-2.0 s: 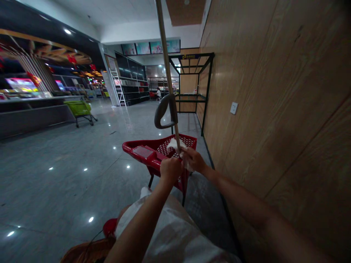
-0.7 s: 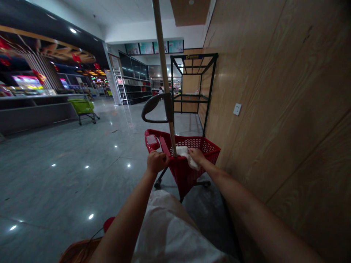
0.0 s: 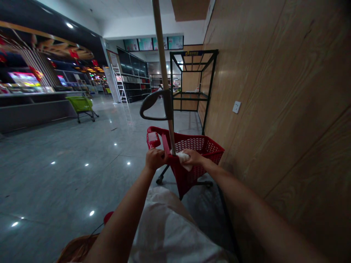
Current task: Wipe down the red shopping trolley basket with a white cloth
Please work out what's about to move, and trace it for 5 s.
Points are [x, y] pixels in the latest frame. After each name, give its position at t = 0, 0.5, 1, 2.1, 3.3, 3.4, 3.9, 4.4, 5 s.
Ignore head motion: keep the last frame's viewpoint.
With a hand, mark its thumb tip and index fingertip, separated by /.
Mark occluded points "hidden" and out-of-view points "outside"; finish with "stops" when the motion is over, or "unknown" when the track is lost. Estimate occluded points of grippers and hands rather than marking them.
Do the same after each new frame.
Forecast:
red shopping trolley: [186, 156] [187, 157] [182, 154] [178, 160] stops
white cloth: [184, 159] [182, 164] [185, 162] [186, 173] [170, 175] [171, 175] [189, 177] [188, 175] [173, 173]
left hand: [165, 153]/[163, 158] [163, 152]/[162, 158] [162, 151]/[164, 143] [162, 159]/[161, 159] [165, 162]/[164, 161] stops
right hand: [182, 164]/[180, 156] [175, 158]/[172, 155] [182, 156]/[181, 155] [182, 167]/[183, 166] [168, 164]/[166, 161] [168, 164]/[167, 163] [186, 169]/[185, 166] [188, 171]/[186, 167] [172, 167]/[171, 164]

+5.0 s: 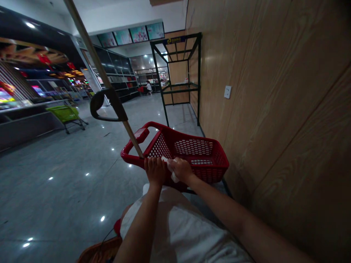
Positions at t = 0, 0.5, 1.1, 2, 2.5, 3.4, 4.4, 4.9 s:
red shopping trolley: [178, 156] [176, 156] [177, 157] [178, 158] [175, 151] [171, 152] [175, 152] [186, 151]
white cloth: [172, 171] [182, 171] [200, 172] [208, 176] [199, 160] [178, 162] [191, 160] [197, 160]
left hand: [163, 162]/[162, 162] [162, 161]/[163, 161] [163, 162]/[163, 162] [163, 162]/[162, 162] [169, 154]/[165, 152] [159, 158]/[160, 156] [166, 155]/[166, 153] [182, 154]/[183, 152]
right hand: [170, 165]/[168, 162] [181, 167]/[177, 161] [199, 169]/[197, 165] [208, 172]/[206, 168] [196, 155]/[195, 152] [176, 159]/[173, 153] [188, 155]/[186, 152] [193, 153]/[192, 151]

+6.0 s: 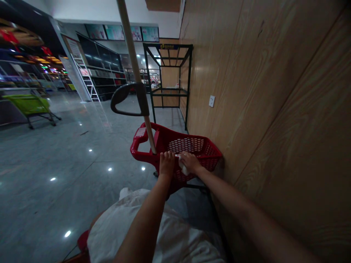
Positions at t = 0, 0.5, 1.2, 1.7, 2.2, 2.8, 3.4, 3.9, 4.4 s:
white cloth: [183, 167] [196, 164] [195, 165] [184, 168] [181, 168] [198, 165] [189, 167] [177, 171] [196, 166]
right hand: [181, 159]/[179, 156] [193, 159]/[193, 157] [191, 160]/[192, 159] [181, 162]/[179, 159] [178, 162]/[175, 157] [196, 160]/[195, 158] [188, 162]/[186, 159] [175, 161]/[174, 158] [192, 162]/[192, 159]

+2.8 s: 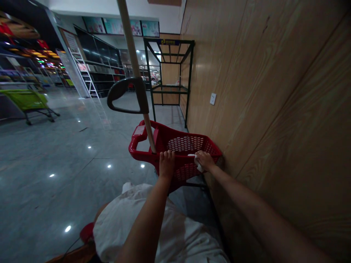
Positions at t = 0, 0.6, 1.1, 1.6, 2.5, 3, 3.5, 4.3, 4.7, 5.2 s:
white cloth: [198, 163] [189, 164] [178, 168] [196, 164] [177, 165] [193, 165] [175, 168] [174, 170] [197, 165] [174, 169]
right hand: [196, 158]/[195, 156] [188, 159]/[186, 156] [176, 158]/[174, 156] [192, 159]/[192, 156] [175, 160]/[174, 154] [191, 159]/[190, 158] [172, 158]/[172, 157] [171, 159]/[171, 156] [194, 159]/[194, 158] [171, 158]/[170, 156]

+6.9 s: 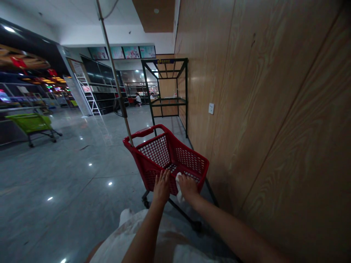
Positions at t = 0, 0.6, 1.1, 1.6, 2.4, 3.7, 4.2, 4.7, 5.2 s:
red shopping trolley: [167, 162] [164, 163] [165, 165] [164, 164] stops
white cloth: [179, 187] [181, 203] [189, 192] [176, 192] [174, 190] [175, 184] [189, 174] [183, 188] [177, 198]
left hand: [164, 186]/[170, 171] [161, 187]/[164, 173] [166, 189]/[166, 173] [167, 190]/[165, 173] [169, 193]/[170, 179] [167, 195]/[167, 180] [168, 196]/[169, 180] [166, 197]/[166, 182] [172, 198]/[167, 182]
right hand: [181, 181]/[179, 178] [172, 183]/[170, 181] [190, 193]/[185, 188] [176, 192]/[175, 190] [174, 196]/[170, 191] [178, 191]/[173, 186] [193, 179]/[188, 177] [183, 186]/[178, 184] [171, 191]/[171, 185]

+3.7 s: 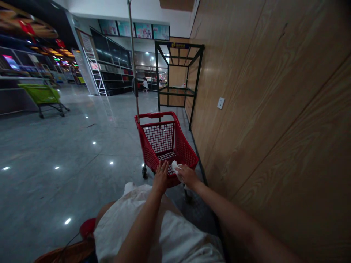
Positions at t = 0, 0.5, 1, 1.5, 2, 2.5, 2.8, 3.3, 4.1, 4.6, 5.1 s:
white cloth: [175, 167] [189, 161] [182, 172] [178, 178] [178, 176] [189, 167] [168, 175] [186, 168] [186, 171] [178, 179] [172, 173]
right hand: [178, 174]/[174, 169] [192, 166]/[188, 163] [183, 170]/[178, 168] [173, 171]/[173, 167] [171, 175]/[167, 161] [191, 169]/[187, 166] [167, 178]/[164, 170] [188, 169]/[185, 163] [185, 166]/[185, 167] [175, 173]/[174, 173] [172, 176]/[170, 171]

